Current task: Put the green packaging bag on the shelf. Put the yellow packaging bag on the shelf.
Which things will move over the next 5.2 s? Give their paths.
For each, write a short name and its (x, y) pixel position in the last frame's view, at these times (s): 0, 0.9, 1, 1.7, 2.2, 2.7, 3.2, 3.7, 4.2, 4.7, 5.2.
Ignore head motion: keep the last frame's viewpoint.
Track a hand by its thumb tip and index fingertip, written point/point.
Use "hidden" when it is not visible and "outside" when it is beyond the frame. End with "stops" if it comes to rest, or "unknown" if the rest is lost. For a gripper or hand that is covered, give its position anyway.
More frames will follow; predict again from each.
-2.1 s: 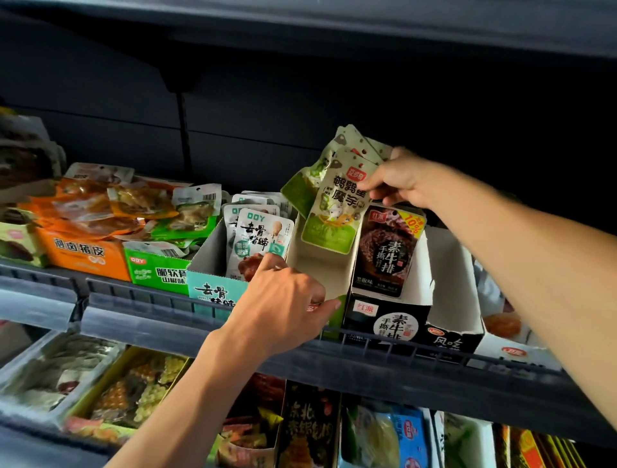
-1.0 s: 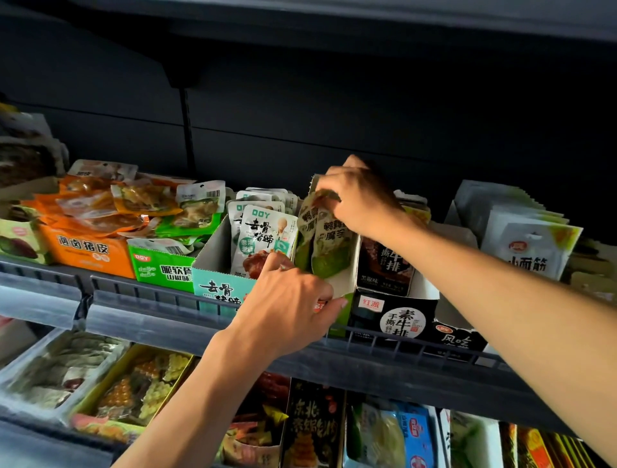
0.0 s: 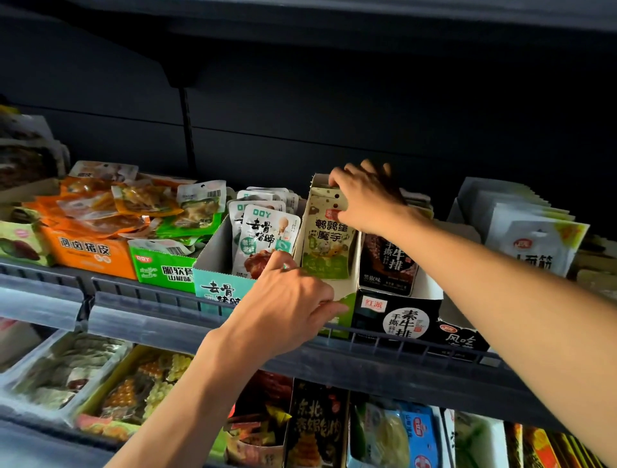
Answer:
left hand: (349, 299)/(313, 312) (347, 401)/(341, 333) (349, 466)/(344, 397) outside outside outside outside outside outside outside outside
right hand: (339, 214)/(332, 183) (422, 421)/(428, 369) outside outside outside outside outside outside outside outside outside

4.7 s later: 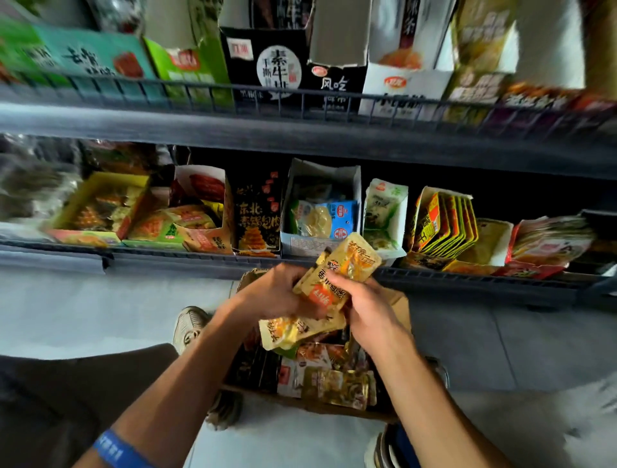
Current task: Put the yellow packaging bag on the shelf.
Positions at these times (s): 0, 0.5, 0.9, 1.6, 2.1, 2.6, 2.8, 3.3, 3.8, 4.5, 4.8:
bunch of yellow snack packets: (301, 320) (325, 281) (346, 249) (527, 102) (574, 56) (568, 64) (570, 55) (568, 41) (535, 55) (591, 27) (542, 21)
yellow snack packet: (339, 270) (371, 254) (394, 221) (605, 105) outside outside outside outside (598, 29) outside outside
yellow snack packet: hidden hidden (335, 212) (547, 47) outside (581, 7) outside outside (532, 12) outside outside
left hand: (325, 316)/(323, 293) (325, 273)/(329, 264) (367, 236)/(380, 239) (583, 101)/(553, 91) outside/(572, 46) (604, 58)/(561, 51) outside/(576, 49) (614, 56)/(609, 46) (568, 56)/(557, 44) outside (594, 26)/(569, 13)
right hand: (329, 271)/(329, 263) (357, 262)/(357, 238) (379, 225)/(385, 199) outside outside outside outside outside outside outside outside

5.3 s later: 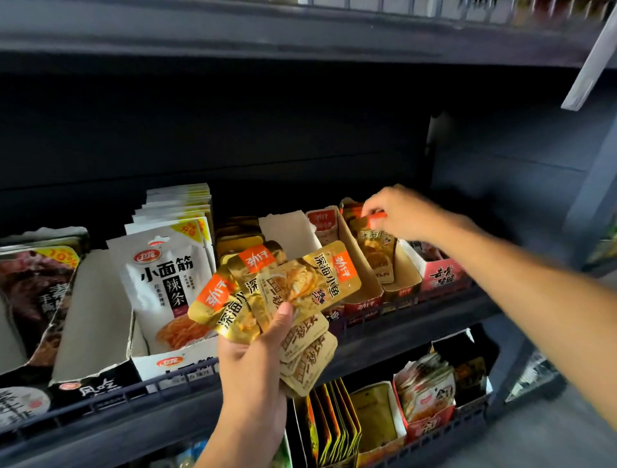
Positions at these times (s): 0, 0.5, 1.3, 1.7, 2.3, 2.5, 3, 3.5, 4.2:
bunch of yellow snack packets: (262, 311) (278, 318) (282, 323) (294, 327) (326, 345) (311, 343) (309, 334) (305, 338) hidden
yellow snack packet: (308, 285) (331, 288) (385, 259) hidden hidden hidden hidden hidden hidden
yellow snack packet: (265, 265) (281, 269) (309, 308) (386, 213) (371, 245) hidden hidden hidden hidden
yellow snack packet: (228, 309) (247, 314) (255, 309) (271, 302) (321, 296) (389, 233) (365, 230) (365, 230) hidden
yellow snack packet: hidden hidden hidden hidden hidden (313, 341) (319, 334) (401, 232) (382, 260)
left hand: (291, 307)/(283, 291) (314, 315)/(305, 295) (320, 321)/(312, 302) (315, 310)/(313, 298) (341, 324)/(330, 303) (309, 318)/(308, 299) (322, 316)/(300, 290) (309, 308)/(305, 287) (405, 336)/(421, 312)
right hand: (370, 224)/(360, 222) (357, 274)/(355, 268) (350, 236)/(353, 230) (398, 219)/(400, 221) (316, 288)/(320, 270) (395, 207)/(399, 200) (335, 273)/(334, 256) (405, 241)/(412, 228) (384, 280)/(361, 232)

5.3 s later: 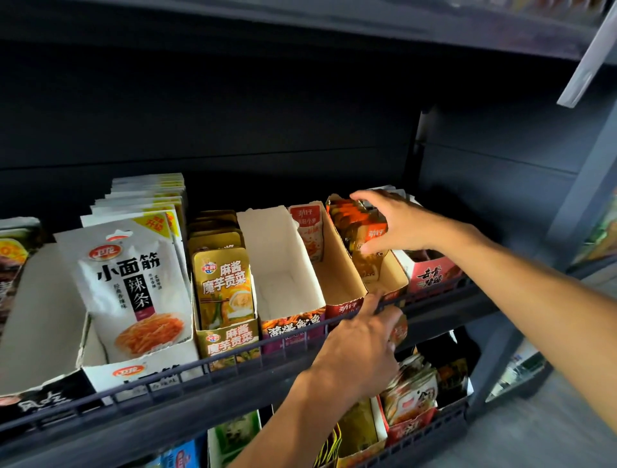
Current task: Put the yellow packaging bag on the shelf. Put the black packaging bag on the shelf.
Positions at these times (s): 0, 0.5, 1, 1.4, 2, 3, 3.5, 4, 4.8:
bunch of yellow snack packets: (396, 330) (396, 330) (380, 310) (374, 269) (370, 252) (376, 253) stops
left hand: (391, 343)/(404, 315) (393, 343)/(405, 314) (385, 290)/(387, 266) (372, 269)/(377, 261) (373, 294)/(373, 279) outside outside outside outside
right hand: (360, 251)/(351, 195) (367, 241)/(362, 194) (373, 240)/(375, 201) (392, 234)/(388, 227) (374, 234)/(372, 219) outside outside outside outside

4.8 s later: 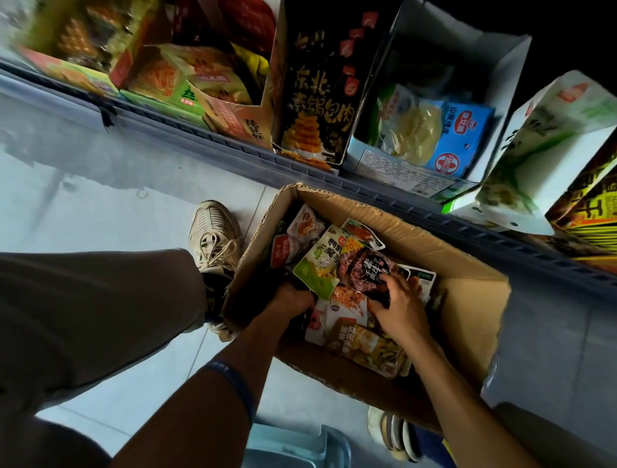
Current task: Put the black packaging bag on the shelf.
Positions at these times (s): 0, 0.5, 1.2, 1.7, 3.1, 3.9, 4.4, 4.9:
stack of black snack packets: (289, 304) (311, 305) (601, 220) outside hidden hidden hidden hidden
single black snack packet: (368, 272) (389, 283) (379, 288) stops
left hand: (317, 298)/(305, 287) (317, 293)/(315, 282) (508, 313)/(541, 242) unknown
right hand: (370, 299)/(381, 275) (410, 284)/(408, 273) outside/(542, 172) unknown

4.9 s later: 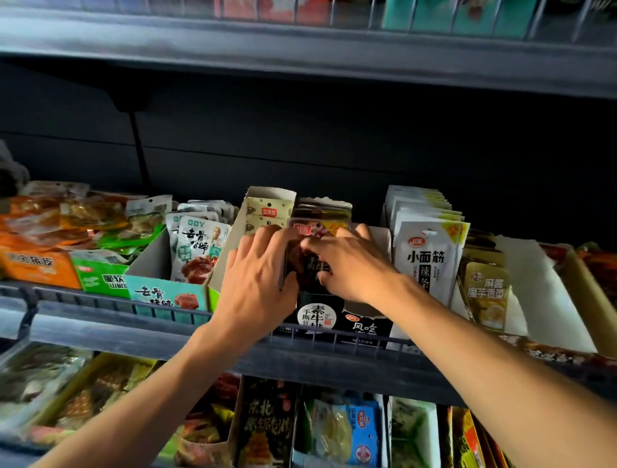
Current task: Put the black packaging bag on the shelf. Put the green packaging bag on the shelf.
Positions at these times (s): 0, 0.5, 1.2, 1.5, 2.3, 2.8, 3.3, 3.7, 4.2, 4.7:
single black snack packet: outside outside outside outside outside outside outside outside outside (345, 218)
pair of green snack packets: outside outside outside outside outside outside outside outside outside (232, 307)
left hand: (296, 270)/(295, 243) (303, 315)/(305, 281) outside outside outside outside outside outside outside (239, 286)/(236, 273)
right hand: (320, 270)/(300, 239) (312, 267)/(315, 230) outside outside outside outside outside outside outside (351, 225)/(357, 220)

